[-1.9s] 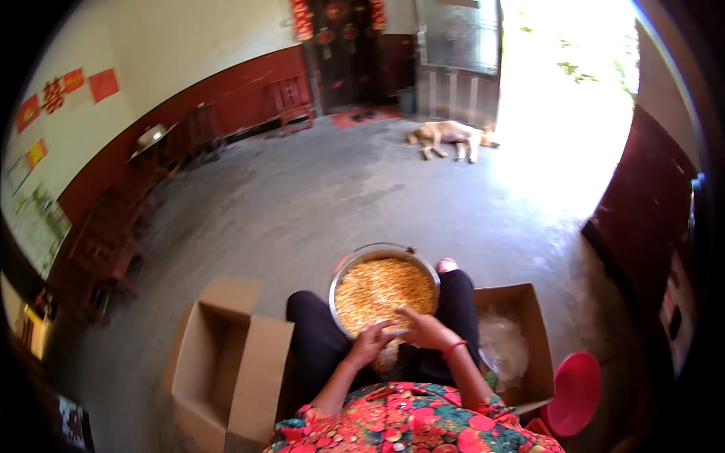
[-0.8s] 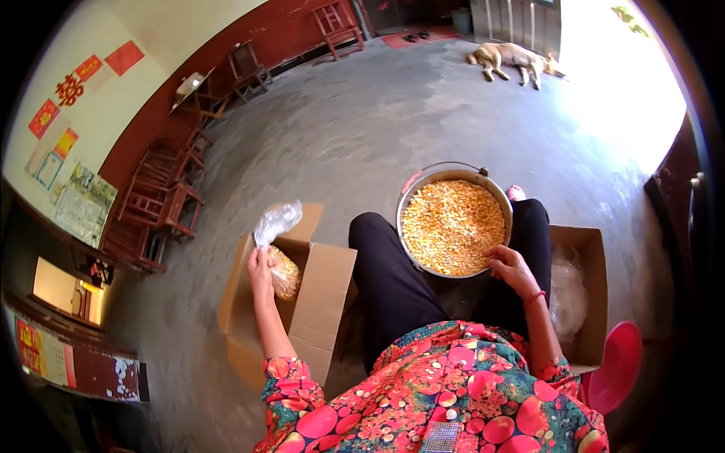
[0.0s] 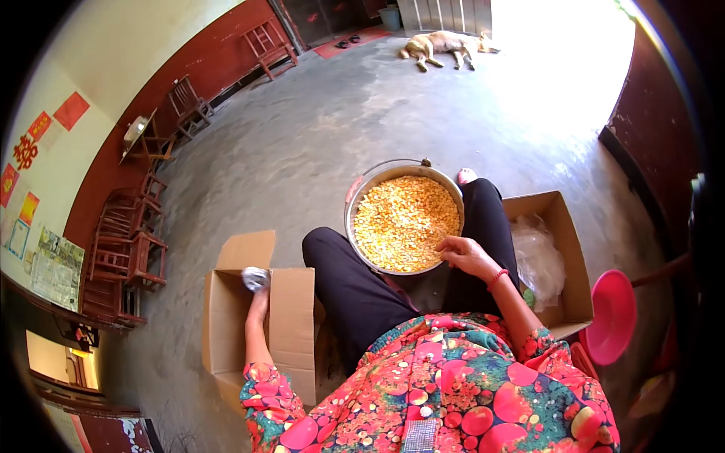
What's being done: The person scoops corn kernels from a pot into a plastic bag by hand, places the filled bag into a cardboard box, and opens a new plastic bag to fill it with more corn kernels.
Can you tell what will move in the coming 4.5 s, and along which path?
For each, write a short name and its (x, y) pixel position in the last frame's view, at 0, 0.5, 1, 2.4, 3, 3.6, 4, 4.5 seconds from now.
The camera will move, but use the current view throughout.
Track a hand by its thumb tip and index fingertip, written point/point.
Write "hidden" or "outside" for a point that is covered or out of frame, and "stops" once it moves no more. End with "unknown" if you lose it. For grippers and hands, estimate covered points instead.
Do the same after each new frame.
clear plastic bag: hidden hidden hidden (530, 273) (530, 273) (530, 273) (528, 277) (556, 256)
left hand: (269, 283)/(277, 282) (274, 280)/(279, 280) (271, 286)/(271, 288) (396, 228)/(396, 213) (430, 260)/(431, 256) (426, 263)/(429, 259) (427, 264)/(429, 261) (424, 259)/(428, 253)
right hand: (445, 255)/(441, 253) (443, 259)/(441, 254) (444, 260)/(440, 257) (501, 293)/(506, 278) (517, 296)/(512, 298) (528, 306)/(531, 299) (525, 304)/(529, 300) (560, 260)/(551, 257)

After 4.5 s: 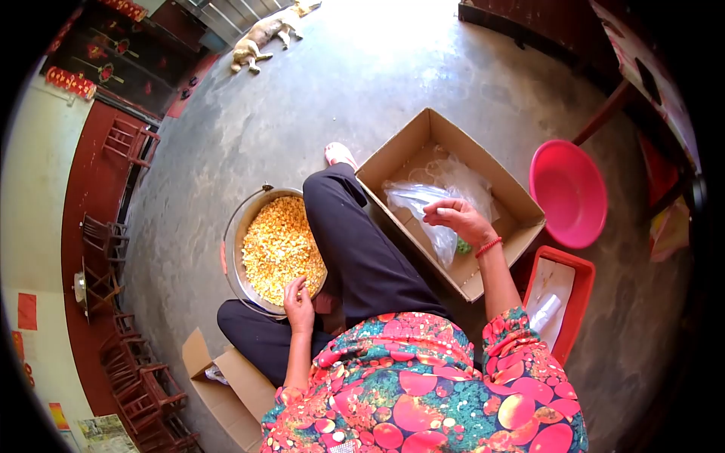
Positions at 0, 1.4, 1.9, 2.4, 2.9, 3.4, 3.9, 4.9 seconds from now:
clear plastic bag: (428, 213) (242, 281) (244, 306) (263, 296) (280, 298) (286, 299) (280, 297) (274, 307)
left hand: (304, 288)/(305, 279) (265, 321)/(259, 310) (226, 313)/(224, 304) (266, 333)/(259, 315) (254, 332)/(251, 305) (284, 324)/(280, 308) (274, 329)/(253, 307) (241, 335)/(237, 317)
right hand: (441, 209)/(429, 210) (249, 293)/(244, 283) (265, 312)/(248, 307) (292, 247)/(282, 241) (304, 254)/(295, 255) (299, 248)/(291, 254) (304, 251)/(297, 255) (311, 263)/(306, 264)

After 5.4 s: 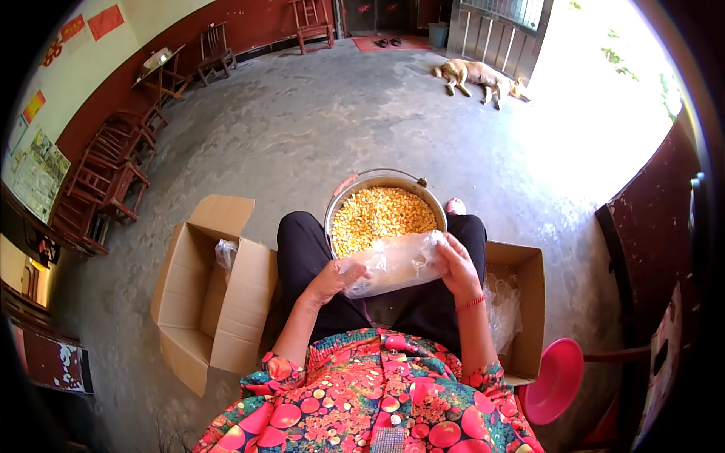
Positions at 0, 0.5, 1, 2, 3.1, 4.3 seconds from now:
clear plastic bag: (393, 264) (383, 261) (378, 232) (372, 224) (369, 232) (372, 233)
left hand: (366, 266)/(369, 274) (357, 257)/(361, 256) (323, 232)/(343, 235) (344, 233)/(352, 230) (339, 241)/(326, 225) (346, 253)/(335, 223)
right hand: (441, 242)/(434, 239) (422, 238)/(412, 252) (443, 216)/(436, 212) (401, 240)/(398, 241) (379, 220)/(382, 203) (383, 232)/(381, 218)

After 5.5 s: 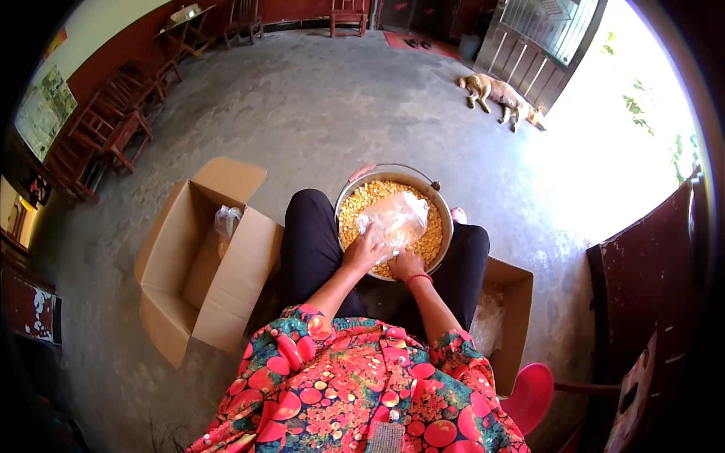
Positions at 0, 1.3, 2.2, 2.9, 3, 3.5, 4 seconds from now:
left hand: (383, 247)/(370, 223) (380, 256)/(387, 233) (372, 245)/(370, 224) (378, 252)/(371, 224) (375, 251)/(372, 225) (375, 258)/(378, 232) (376, 255)/(376, 229)
right hand: (394, 260)/(400, 254) (404, 239)/(399, 233) (397, 240)/(396, 249) (394, 259)/(398, 254) (394, 255)/(394, 256) (398, 243)/(393, 246) (402, 253)/(404, 251)

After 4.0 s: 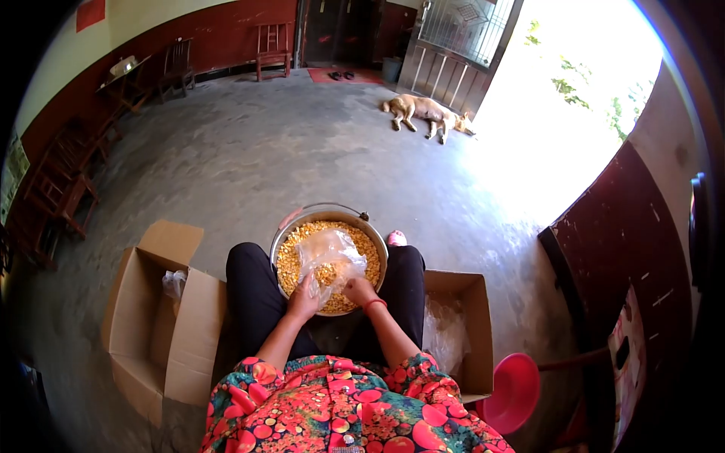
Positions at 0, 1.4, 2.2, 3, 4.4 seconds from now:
right hand: (342, 287)/(344, 284) (334, 284)/(333, 288) (324, 305)/(335, 295) (335, 284)/(335, 288) (327, 298)/(332, 290)

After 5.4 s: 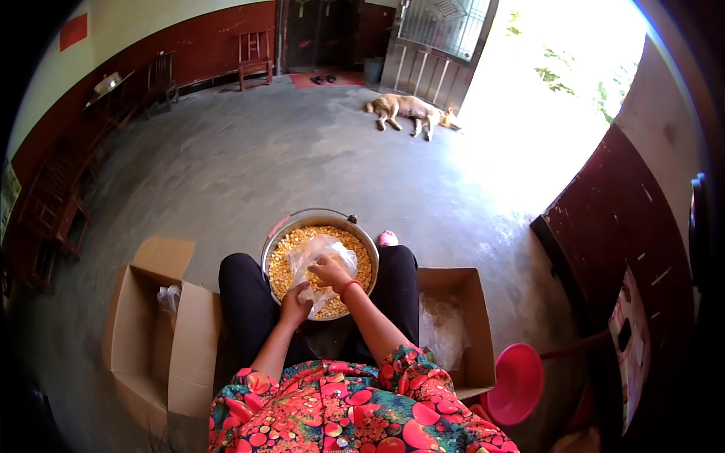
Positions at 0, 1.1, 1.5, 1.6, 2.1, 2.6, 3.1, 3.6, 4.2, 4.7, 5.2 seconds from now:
left hand: (310, 302)/(308, 284) (322, 313)/(321, 301) (322, 316)/(322, 304) (322, 316)/(322, 304) (321, 315)/(321, 304) (315, 309)/(310, 285) (316, 310)/(314, 289) (317, 310)/(313, 289) (317, 311)/(317, 294) stops
right hand: (309, 273)/(311, 265) (336, 301)/(338, 298) (334, 292)/(335, 292) (332, 287)/(332, 289) (328, 280)/(324, 277) (334, 295)/(337, 292) (332, 306)/(335, 299) (333, 283)/(331, 284) (325, 285)/(320, 278) (332, 304)/(337, 299) (328, 304)/(331, 301)

